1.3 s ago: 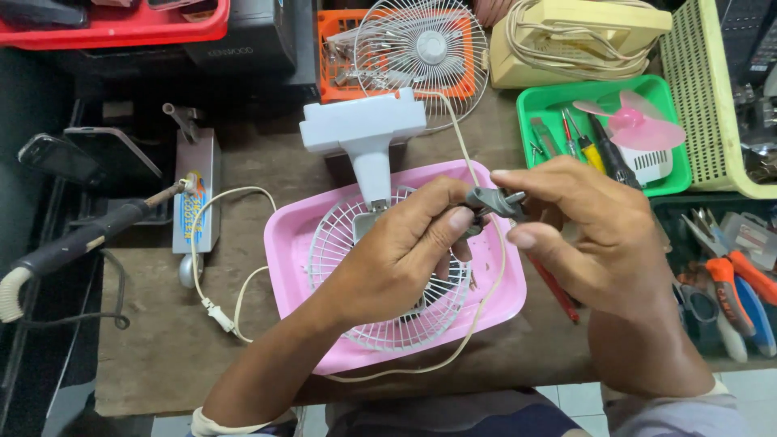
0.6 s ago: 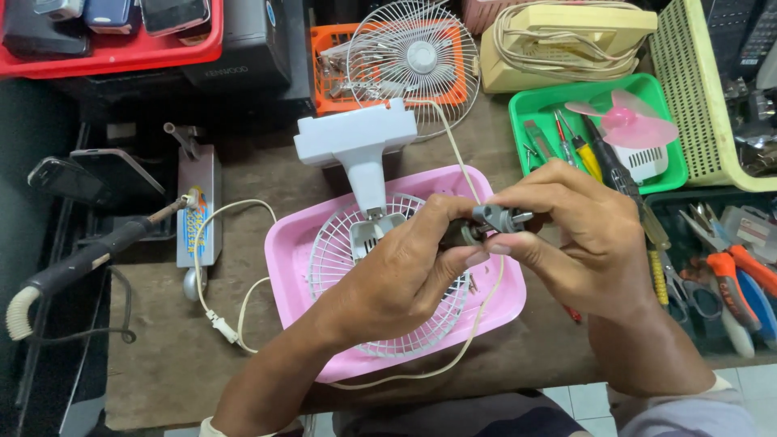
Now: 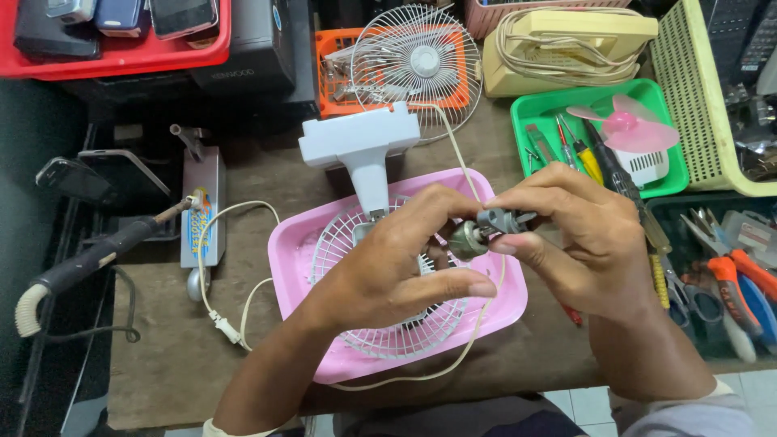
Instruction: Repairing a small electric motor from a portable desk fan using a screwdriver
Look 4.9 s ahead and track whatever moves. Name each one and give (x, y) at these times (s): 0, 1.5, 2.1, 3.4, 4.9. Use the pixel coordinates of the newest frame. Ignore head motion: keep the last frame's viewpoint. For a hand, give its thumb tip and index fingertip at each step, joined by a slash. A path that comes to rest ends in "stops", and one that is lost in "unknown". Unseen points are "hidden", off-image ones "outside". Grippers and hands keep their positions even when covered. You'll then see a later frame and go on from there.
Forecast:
small metal motor rotor with shaft and gray bearing bracket: (484, 231) (482, 234) (468, 231) (446, 213) (450, 214)
left hand: (493, 290)/(487, 228) (489, 261)/(496, 223) (477, 253)/(460, 232) (448, 228)/(453, 183) (431, 234)/(442, 194)
right hand: (494, 237)/(491, 202) (510, 242)/(491, 206) (495, 243)/(474, 207) (473, 229)/(450, 222) (475, 240)/(473, 200)

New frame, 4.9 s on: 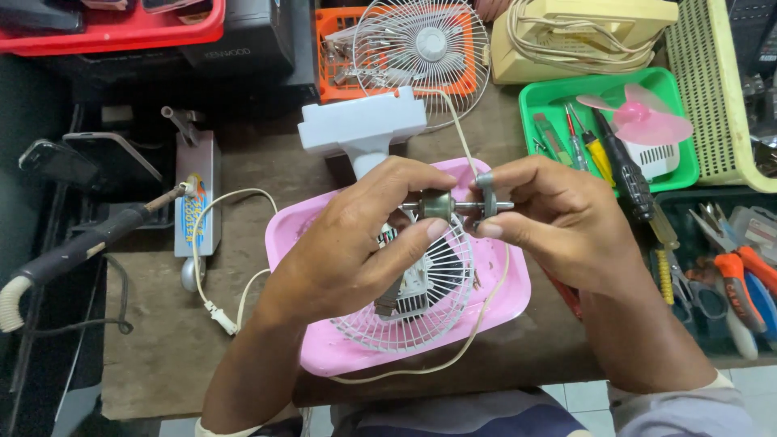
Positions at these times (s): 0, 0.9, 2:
small metal motor rotor with shaft and gray bearing bracket: (458, 205) (484, 224) (473, 221)
left hand: (439, 227)/(451, 184) (461, 243)/(451, 241) (460, 232)/(456, 232)
right hand: (482, 232)/(481, 191) (476, 252)/(484, 215) (482, 235)/(470, 205)

